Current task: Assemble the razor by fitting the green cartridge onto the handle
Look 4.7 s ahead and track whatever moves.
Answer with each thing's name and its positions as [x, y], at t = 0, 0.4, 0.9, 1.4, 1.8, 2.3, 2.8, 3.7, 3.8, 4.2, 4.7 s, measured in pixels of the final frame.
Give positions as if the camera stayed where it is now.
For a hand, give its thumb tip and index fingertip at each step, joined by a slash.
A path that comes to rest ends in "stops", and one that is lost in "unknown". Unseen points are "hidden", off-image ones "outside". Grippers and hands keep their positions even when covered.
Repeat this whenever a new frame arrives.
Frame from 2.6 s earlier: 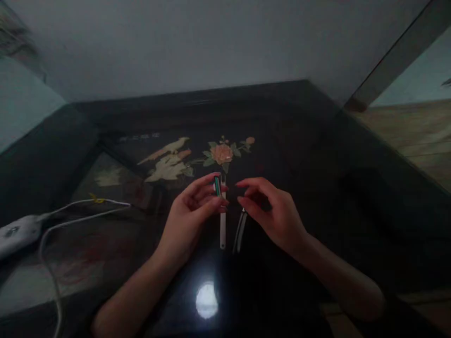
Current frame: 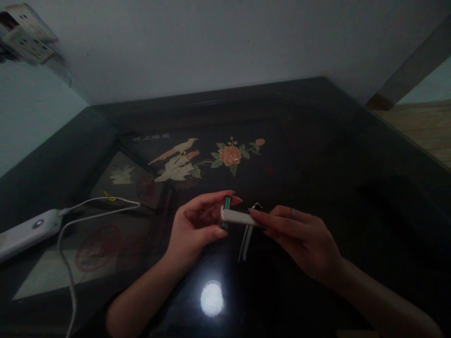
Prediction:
green and black razor cartridge: [226, 212] [225, 216] [225, 214] [229, 223] [230, 222] [231, 217] [229, 210] [224, 209] [222, 214] [223, 210] [224, 218]
white toothbrush: [261, 223] [262, 227] [260, 234] [266, 219] [266, 216] [264, 234] [266, 220] [257, 231] [260, 218] [257, 233] [262, 217]
left hand: [230, 232]/[227, 195] [229, 234]/[226, 199] [231, 233]/[224, 197] [236, 241]/[232, 199] [236, 246]/[233, 199] [236, 241]/[232, 197] [232, 224]/[233, 191] [227, 225]/[225, 194] [228, 227]/[225, 196] [227, 229]/[224, 195] [231, 233]/[226, 197]
right hand: [266, 230]/[248, 212] [266, 236]/[251, 217] [264, 237]/[249, 220] [267, 227]/[253, 207] [271, 226]/[258, 205] [268, 235]/[254, 218] [270, 226]/[256, 206] [263, 235]/[244, 217] [264, 231]/[247, 210] [262, 237]/[245, 218] [265, 227]/[250, 206]

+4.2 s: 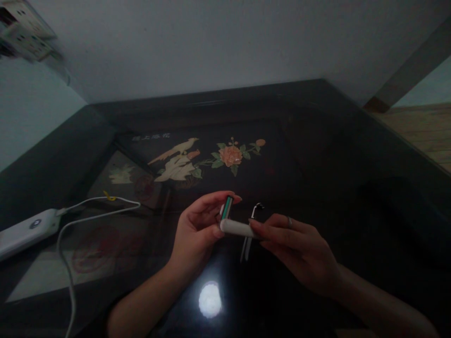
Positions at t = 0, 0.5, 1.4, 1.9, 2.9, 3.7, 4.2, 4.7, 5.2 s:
white toothbrush: [261, 233] [265, 218] [265, 218] [259, 237] [260, 234] [264, 233] [265, 231] [267, 219] [264, 237]
right hand: [265, 237]/[249, 218] [268, 228]/[253, 206] [266, 231]/[254, 209] [260, 241]/[246, 220] [260, 239]/[243, 219] [260, 235]/[242, 226] [259, 238]/[242, 229] [262, 228]/[247, 220] [259, 240]/[240, 230]

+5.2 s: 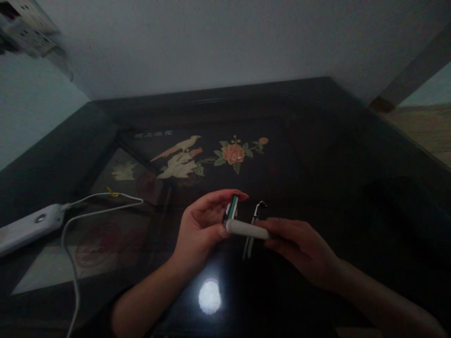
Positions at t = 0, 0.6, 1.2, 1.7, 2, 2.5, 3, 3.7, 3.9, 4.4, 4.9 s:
green and black razor cartridge: [233, 210] [233, 210] [232, 216] [231, 207] [229, 206] [241, 225] [265, 239] [262, 235] [263, 233] [260, 225] [259, 221]
white toothbrush: [267, 235] [268, 235] [269, 225] [272, 219] [294, 195] [286, 202] [263, 222] [256, 236] [256, 237] [254, 241] [246, 247]
left hand: [237, 229]/[234, 195] [236, 232]/[235, 196] [238, 233]/[233, 196] [236, 218]/[232, 189] [227, 218]/[237, 189] [240, 244]/[251, 203] [271, 263]/[271, 223] [270, 254]/[266, 217] [271, 255]/[267, 217] [265, 238]/[262, 211] [264, 234]/[260, 210]
right hand: [262, 237]/[244, 228] [262, 239]/[245, 229] [264, 232]/[247, 221] [267, 224]/[255, 215] [285, 202]/[276, 192] [279, 208]/[272, 203] [258, 235]/[260, 190] [266, 251]/[258, 236] [267, 243]/[258, 234] [263, 238]/[255, 231] [263, 238]/[254, 230]

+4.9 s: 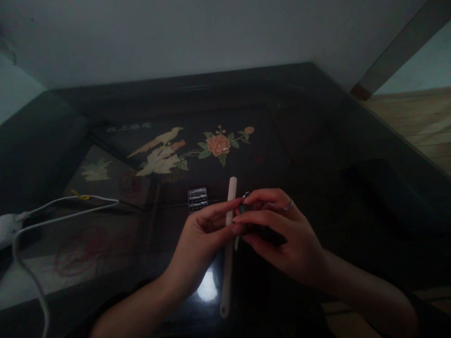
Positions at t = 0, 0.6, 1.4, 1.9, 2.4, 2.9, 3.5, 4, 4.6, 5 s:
green and black razor cartridge: [242, 212] [240, 217] [271, 189] [270, 193] [277, 193] [279, 195] [275, 195] [275, 196] [275, 199] [278, 202]
white toothbrush: [229, 241] [224, 242] [228, 228] [224, 231] [230, 226] [233, 228] [234, 228] [243, 240] stops
left hand: [248, 226]/[243, 201] [250, 228]/[242, 202] [237, 216]/[240, 221] [239, 224]/[251, 220] [240, 223]/[243, 237] [242, 225]/[245, 242] [243, 231]/[244, 243] [249, 243]/[249, 253] [250, 240]/[247, 255] [250, 241]/[248, 257]
right hand: [247, 229]/[237, 222] [242, 229]/[234, 206] [284, 195]/[254, 184] [283, 202]/[252, 184] [294, 205]/[262, 182] [289, 207]/[258, 181] [288, 207]/[260, 181] [289, 212]/[260, 183] [288, 215]/[263, 186] [292, 226]/[267, 188]

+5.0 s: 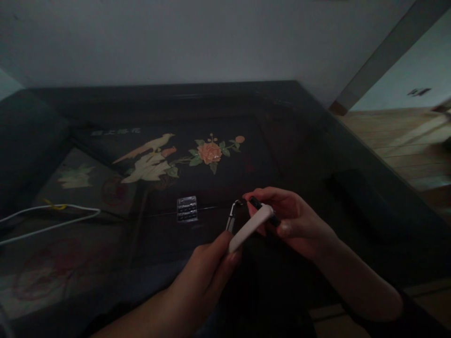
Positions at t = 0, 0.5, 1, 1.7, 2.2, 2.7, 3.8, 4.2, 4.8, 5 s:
white toothbrush: [230, 249] [227, 244] [232, 252] [226, 242] [238, 260] [225, 240] [228, 245] [231, 249] [224, 240] [236, 258]
left hand: [239, 250]/[237, 268] [233, 248]/[233, 260] [237, 254]/[236, 266] [234, 247]/[233, 262] [241, 261]/[237, 273] [233, 245]/[232, 257] [235, 248]/[234, 259] [237, 253]/[236, 265] [233, 246]/[233, 258] [241, 259]/[237, 270]

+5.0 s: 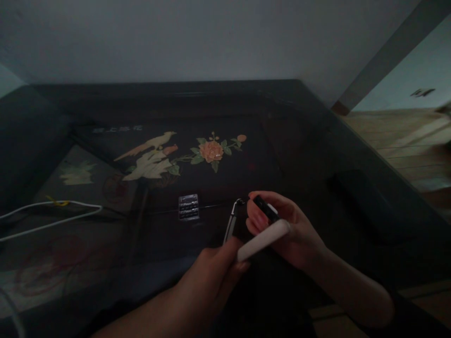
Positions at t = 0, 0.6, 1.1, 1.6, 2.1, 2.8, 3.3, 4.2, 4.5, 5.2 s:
green and black razor cartridge: [268, 210] [271, 212] [266, 208] [270, 210] [267, 209] [267, 209] [278, 205] [275, 185] [270, 187] [260, 191]
white toothbrush: [238, 256] [232, 246] [235, 251] [233, 246] [237, 254] [239, 256] [235, 258] [220, 230] [218, 228] [217, 240]
left hand: [243, 258]/[239, 268] [239, 248]/[238, 261] [240, 252]/[239, 264] [239, 250]/[238, 261] [242, 255]/[241, 267] [245, 260]/[243, 271] [246, 260]/[243, 270] [222, 218]/[221, 227] [218, 221]/[217, 226] [192, 196]/[194, 186]
right hand: [280, 232]/[252, 194] [283, 234]/[253, 195] [277, 230]/[252, 196] [280, 231]/[253, 196] [281, 232]/[252, 196] [283, 228]/[252, 196] [294, 223]/[258, 191] [282, 193]/[262, 175] [277, 196]/[259, 177] [259, 206]/[253, 181]

